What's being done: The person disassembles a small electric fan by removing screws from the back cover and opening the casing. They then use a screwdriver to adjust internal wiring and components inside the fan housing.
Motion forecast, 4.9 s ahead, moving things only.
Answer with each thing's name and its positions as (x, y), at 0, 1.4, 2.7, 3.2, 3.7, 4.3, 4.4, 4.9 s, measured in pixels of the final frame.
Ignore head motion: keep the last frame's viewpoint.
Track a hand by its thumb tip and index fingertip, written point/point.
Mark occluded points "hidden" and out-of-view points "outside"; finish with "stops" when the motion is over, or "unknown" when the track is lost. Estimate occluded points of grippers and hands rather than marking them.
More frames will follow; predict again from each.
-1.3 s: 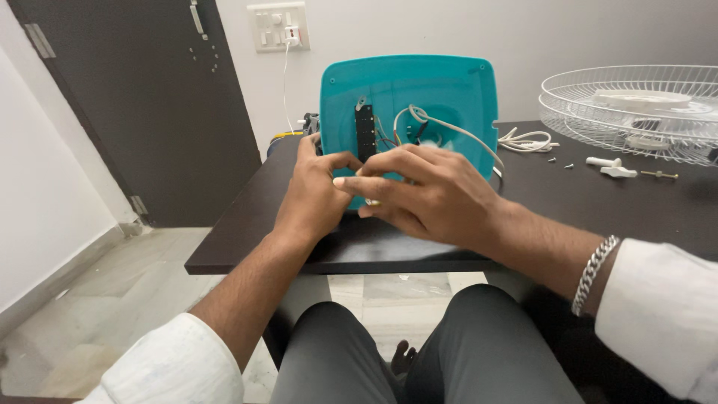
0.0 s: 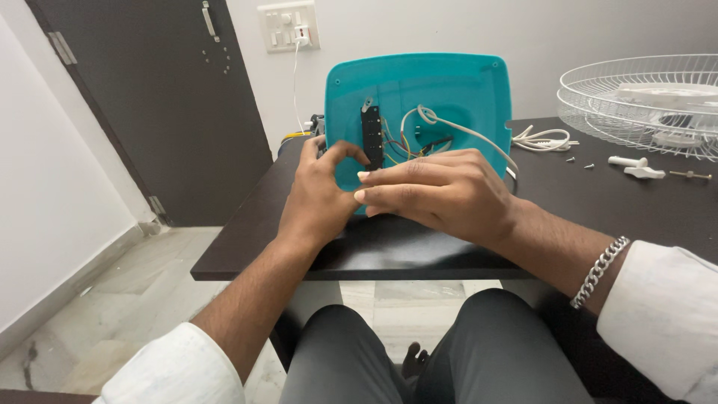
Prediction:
yellow-handled screwdriver: hidden hidden hidden hidden (399, 174) (393, 152) (395, 146) (379, 168)
left hand: (371, 184)/(364, 163) (367, 183)/(372, 174) (374, 183)/(373, 172) (376, 184)/(376, 171) (357, 160)/(371, 149) (354, 156)/(358, 128) (356, 160)/(355, 129) (350, 154)/(346, 115)
right hand: (379, 207)/(369, 198) (371, 204)/(358, 189) (389, 191)/(383, 175) (382, 201)/(388, 179) (387, 195)/(385, 161) (374, 171)/(375, 131) (375, 166)/(376, 123) (378, 179)/(362, 149)

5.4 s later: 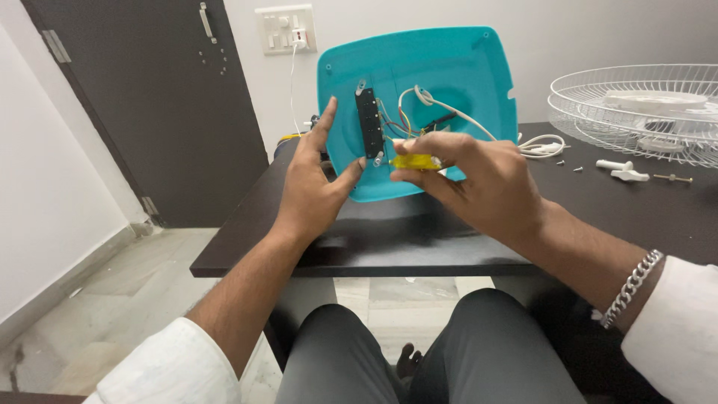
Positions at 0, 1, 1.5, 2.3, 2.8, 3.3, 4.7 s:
yellow-handled screwdriver: (414, 162) (411, 159) (408, 147) (394, 139) (398, 136) (402, 139) (415, 136)
right hand: (401, 179)/(418, 143) (396, 176)/(414, 138) (398, 169)/(399, 117) (382, 152)/(367, 100) (384, 169)/(374, 92) (393, 153)/(389, 116) (410, 145)/(408, 100)

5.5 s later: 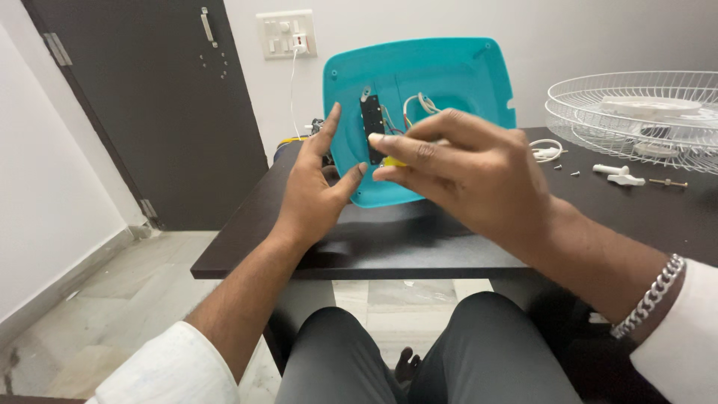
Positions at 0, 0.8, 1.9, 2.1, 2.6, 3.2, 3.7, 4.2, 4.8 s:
yellow-handled screwdriver: (395, 162) (390, 160) (401, 158) (397, 166) (399, 166) (407, 165) (406, 166) (403, 163) (387, 144)
right hand: (379, 178)/(372, 137) (387, 197)/(373, 167) (396, 171)/(390, 136) (395, 180)/(392, 149) (402, 180)/(399, 154) (411, 179)/(406, 150) (410, 179)/(408, 151) (400, 180)/(398, 143) (386, 157)/(375, 131)

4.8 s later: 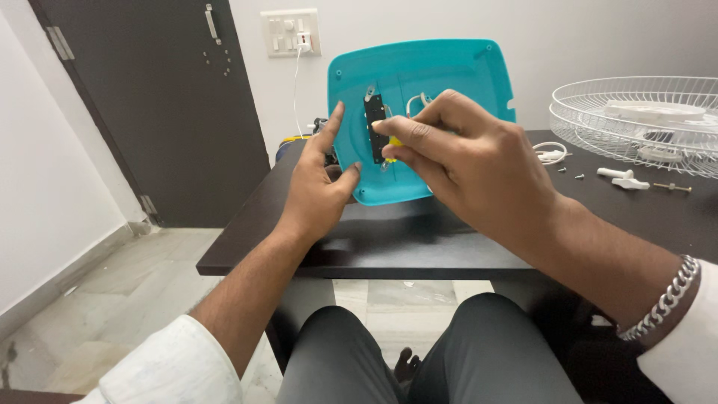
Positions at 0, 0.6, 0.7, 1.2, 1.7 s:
teal plastic fan base: (421, 120) (422, 124) (419, 125) (417, 118) (424, 136)
yellow-handled screwdriver: (396, 144) (401, 154) (399, 155) (403, 151) (410, 180)
left hand: (356, 167)/(340, 102) (355, 170)/(342, 105) (355, 170)/(341, 104) (351, 168)/(335, 102) (368, 176)/(354, 114)
right hand: (394, 156)/(384, 130) (395, 174)/(387, 136) (394, 169)/(387, 139) (402, 165)/(398, 135) (402, 195)/(398, 160)

